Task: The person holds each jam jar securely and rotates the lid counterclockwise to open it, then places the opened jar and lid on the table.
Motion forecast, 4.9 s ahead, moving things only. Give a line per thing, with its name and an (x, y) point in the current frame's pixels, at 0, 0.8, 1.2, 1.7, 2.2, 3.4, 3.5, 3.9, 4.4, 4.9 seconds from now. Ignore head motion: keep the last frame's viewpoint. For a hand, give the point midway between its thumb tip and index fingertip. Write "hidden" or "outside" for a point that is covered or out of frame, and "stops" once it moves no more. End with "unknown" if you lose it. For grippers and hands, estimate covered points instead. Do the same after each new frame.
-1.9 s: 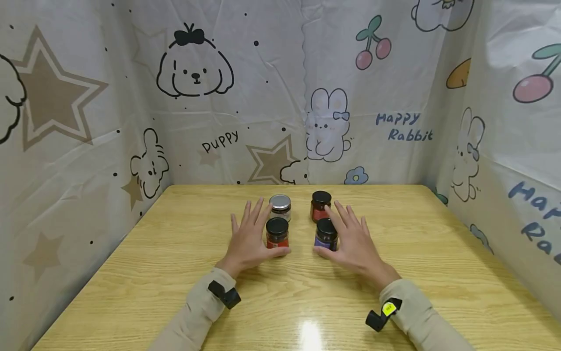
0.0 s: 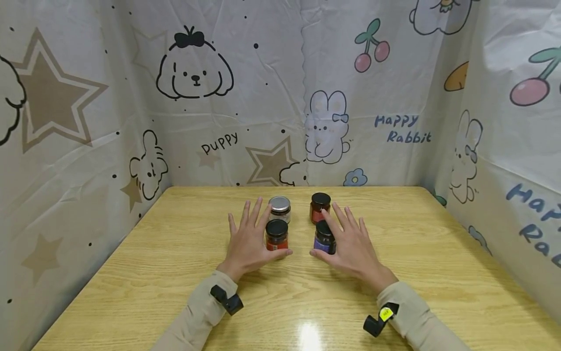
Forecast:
black lid of the blue-label jar: (324, 227) (324, 227) (324, 227) (324, 227) (324, 227) (327, 229) (327, 229) (327, 228) (328, 222) (335, 218)
left hand: (279, 226) (289, 221) (310, 218) (333, 227) (330, 231) (328, 238) (328, 238) (328, 238) (327, 232) (333, 229)
right hand: (316, 229) (326, 218) (351, 205) (376, 200) unknown

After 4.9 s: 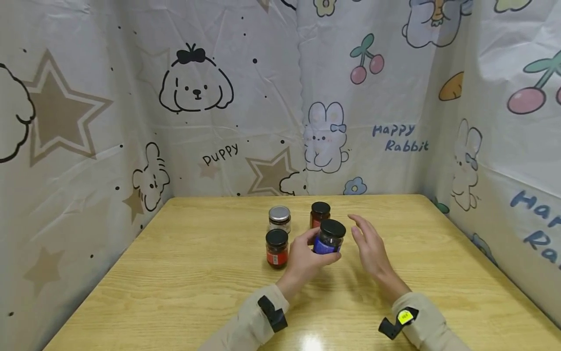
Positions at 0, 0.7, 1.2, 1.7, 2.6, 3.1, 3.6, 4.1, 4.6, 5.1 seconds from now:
glass jam jar with blue label: (328, 242) (312, 249) (311, 252) (311, 255) (309, 252) stops
black lid of the blue-label jar: (333, 228) (321, 234) stops
left hand: (331, 238) (317, 243) (314, 246) stops
right hand: (349, 219) (330, 227) (320, 233) stops

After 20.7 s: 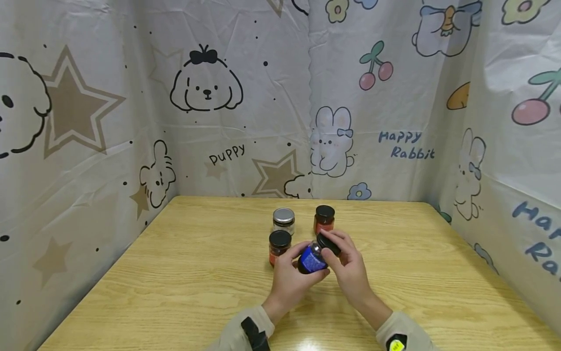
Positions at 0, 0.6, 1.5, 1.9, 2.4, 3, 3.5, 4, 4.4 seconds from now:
black lid of the blue-label jar: (328, 244) (329, 246) (328, 248) (328, 248) (328, 246) (327, 246) (328, 241) (334, 237) (337, 234)
right hand: (321, 239) (325, 240) (327, 243) (318, 242) (321, 239) (322, 243) (328, 236) (334, 232) (338, 230)

